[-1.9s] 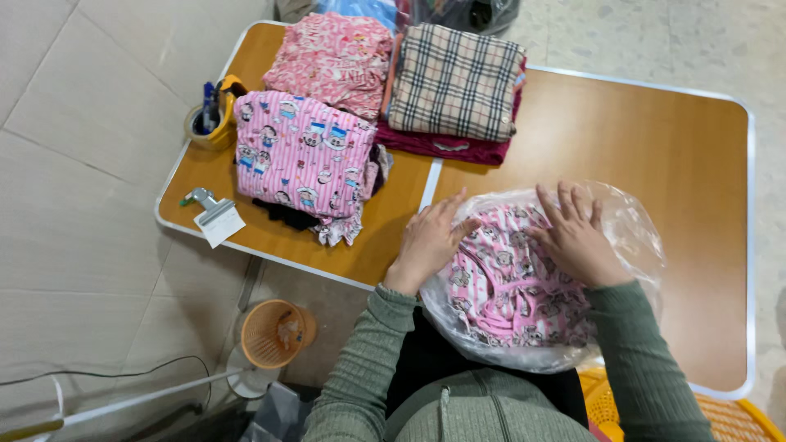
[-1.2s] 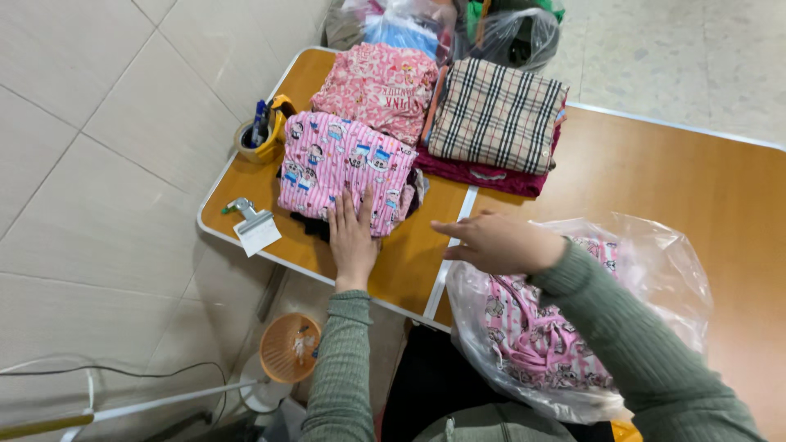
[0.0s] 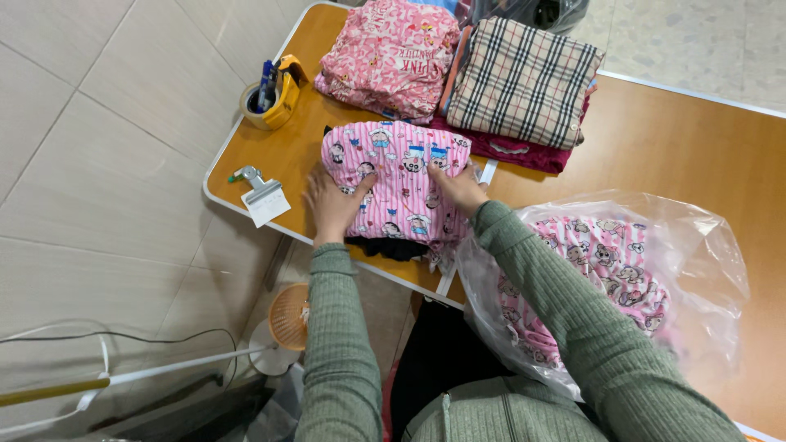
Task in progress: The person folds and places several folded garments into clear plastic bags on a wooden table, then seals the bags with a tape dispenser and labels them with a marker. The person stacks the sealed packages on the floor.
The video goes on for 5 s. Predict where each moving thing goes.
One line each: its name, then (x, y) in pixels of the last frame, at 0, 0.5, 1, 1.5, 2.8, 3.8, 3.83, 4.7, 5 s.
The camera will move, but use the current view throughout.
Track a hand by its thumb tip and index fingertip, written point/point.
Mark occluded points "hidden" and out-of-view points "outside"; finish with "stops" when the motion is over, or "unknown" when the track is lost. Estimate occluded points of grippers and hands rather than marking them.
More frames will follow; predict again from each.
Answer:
clear plastic bag: (604, 292) (604, 292) (604, 292) (604, 292) (615, 291) (576, 289) (579, 287) (571, 280) (569, 283)
pink striped cartoon garment stack: (395, 182) (390, 182) (500, 176) (674, 305) (649, 251) (635, 260) (640, 258) (614, 268) (618, 264)
left hand: (376, 174)/(317, 157) (363, 178)/(356, 174) (438, 203)/(434, 179) (608, 296)/(553, 236) (503, 217)/(498, 218) (454, 222)/(454, 219) (456, 233)/(454, 230) (462, 202)/(467, 218) (485, 208)/(473, 223)
right hand: (431, 168)/(464, 163) (423, 164)/(420, 164) (565, 160)/(545, 152) (699, 271)/(754, 232) (569, 289)/(618, 238) (524, 298)/(553, 237) (523, 298)/(553, 237) (508, 300)/(533, 246) (508, 298)/(532, 241)

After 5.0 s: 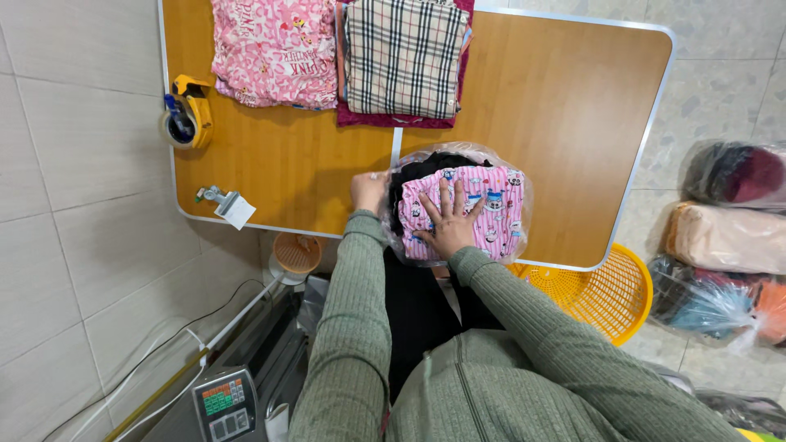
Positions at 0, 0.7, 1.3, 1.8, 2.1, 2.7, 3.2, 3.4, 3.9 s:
clear plastic bag: (457, 204) (456, 200) (465, 206) (468, 208) (469, 214) (474, 219) (473, 217) (466, 212) (461, 196)
pink striped cartoon garment stack: (461, 212) (462, 211) (464, 207) (467, 208) (464, 212) (478, 232) (478, 232) (478, 232) (463, 191)
left hand: (389, 170)/(385, 181) (400, 194)/(382, 170) (484, 242)/(514, 209) (486, 242)/(506, 210) (420, 240)/(426, 216) (404, 222)/(369, 201) (384, 209)/(378, 222) (394, 208)/(365, 195) (426, 179)/(394, 173)
right hand: (415, 235)/(421, 194) (421, 231)/(428, 190) (569, 186)/(554, 196) (548, 240)/(572, 200) (557, 254)/(576, 210) (553, 210)/(612, 191) (562, 193)/(555, 205) (544, 197)/(546, 182) (539, 204)/(556, 177)

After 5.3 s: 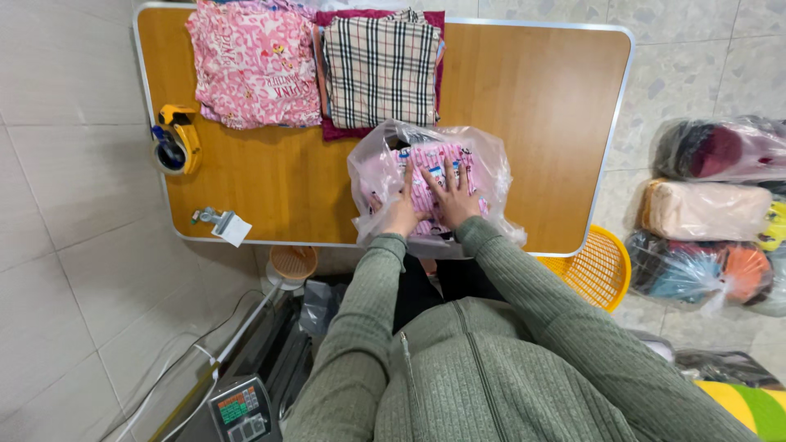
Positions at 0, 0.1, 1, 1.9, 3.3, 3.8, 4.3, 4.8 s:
pink striped cartoon garment stack: (430, 184) (430, 184) (415, 168) (415, 168) (415, 168) (415, 168) (415, 168) hidden
Pink Panther print garment stack: (255, 64) (255, 64) (255, 64) (255, 64) (272, 149) (265, 144) (217, 151) (365, 202)
left hand: (430, 218)/(405, 163) (424, 211)/(405, 158) (420, 231)/(423, 203) (227, 132)/(215, 123) (260, 173)/(246, 179) (242, 151)/(225, 167) (161, 162)/(197, 157) (322, 219)/(332, 207)
right hand: (432, 215)/(423, 171) (433, 222)/(426, 170) (420, 213)/(415, 181) (258, 118)/(253, 95) (267, 142)/(280, 109) (264, 140)/(298, 106) (191, 126)/(215, 121) (392, 158)/(379, 163)

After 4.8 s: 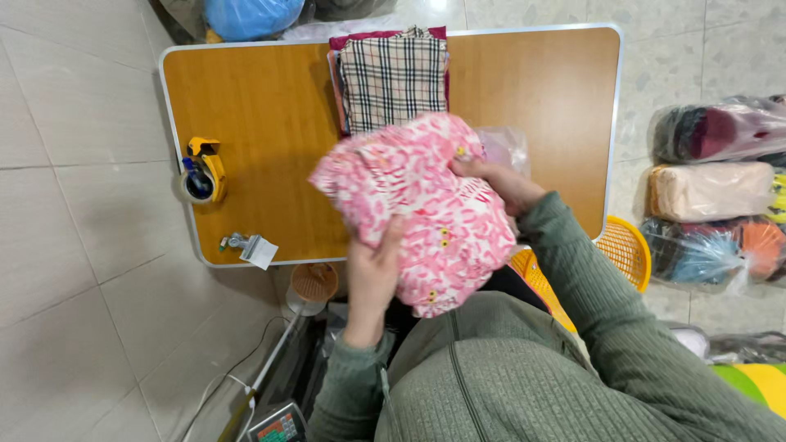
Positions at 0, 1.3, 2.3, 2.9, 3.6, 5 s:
clear plastic bag: (501, 153) (501, 153) (452, 213) (438, 238) (448, 254) (461, 205)
Pink Panther print garment stack: (418, 209) (433, 184) (423, 194) (433, 204) (440, 199) (434, 196)
left hand: (397, 225)/(400, 214) (468, 225)/(477, 162) (385, 201)/(343, 201) (370, 213)/(375, 203) (384, 267)/(380, 263) (482, 222)/(481, 163)
right hand: (453, 164)/(434, 171) (485, 187)/(488, 186) (433, 174)/(433, 155) (401, 212)/(405, 173) (417, 256)/(397, 207) (526, 174)/(521, 167)

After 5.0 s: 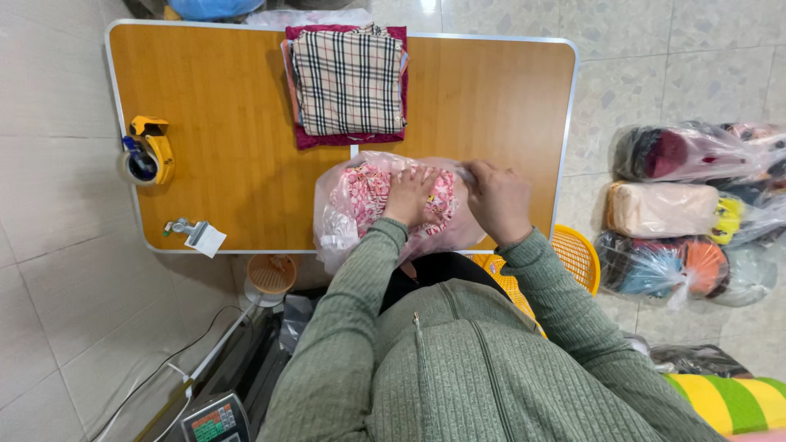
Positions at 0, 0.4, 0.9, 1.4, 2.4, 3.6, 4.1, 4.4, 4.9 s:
clear plastic bag: (399, 206) (388, 219) (403, 215) stops
Pink Panther print garment stack: (395, 199) (396, 216) (406, 211) (407, 201) (400, 212) (400, 212) (400, 212) hidden hidden
beige plaid and maroon garment stack: (349, 83) (349, 83) (349, 83) (349, 83) (337, 67) (336, 82) (293, 100) (376, 222) (403, 217)
left hand: (439, 225)/(439, 166) (415, 242)/(402, 190) (422, 226)/(415, 179) (421, 249)/(431, 213) (320, 114)/(289, 94) (307, 69)/(301, 73) (257, 127)/(240, 108) (351, 241)/(312, 221) (376, 237)/(342, 226)
right hand: (469, 177)/(466, 171) (476, 193)/(472, 188) (478, 206)/(463, 177) (464, 195)/(450, 175) (351, 82)/(390, 51) (358, 62)/(391, 69) (345, 80)/(365, 60) (415, 203)/(413, 181) (429, 218)/(460, 178)

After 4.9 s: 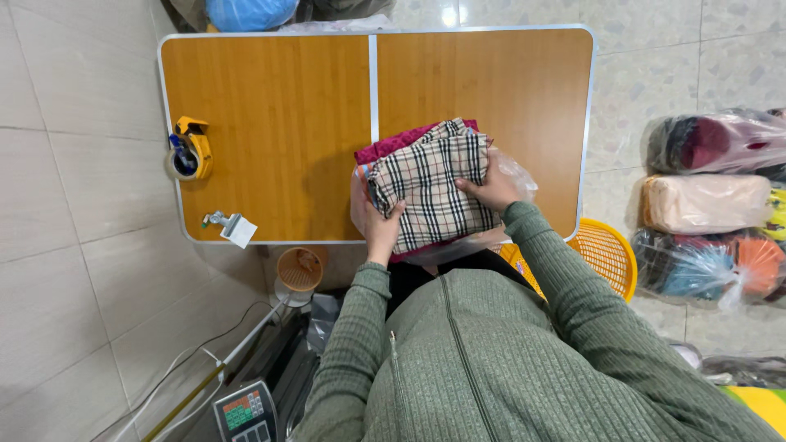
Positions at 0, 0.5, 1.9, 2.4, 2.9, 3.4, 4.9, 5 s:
clear plastic bag: (445, 206) (445, 206) (360, 200) (349, 199) (384, 195) (375, 191) (415, 223) (415, 225)
beige plaid and maroon garment stack: (430, 188) (430, 195) (423, 196) (420, 195) (422, 196) (425, 196) (421, 205) (421, 203)
left hand: (403, 203)/(372, 195) (406, 212)/(369, 189) (320, 195)/(324, 195) (345, 194)/(327, 190) (351, 168)/(341, 161) (361, 179)/(346, 168) (361, 262)/(351, 253) (362, 267)/(357, 256)
right hand: (456, 183)/(487, 145) (428, 215)/(402, 137) (416, 185)/(400, 167) (410, 192)/(395, 167) (413, 207)/(389, 171) (406, 201)/(390, 167) (411, 259)/(376, 221) (411, 259)/(376, 220)

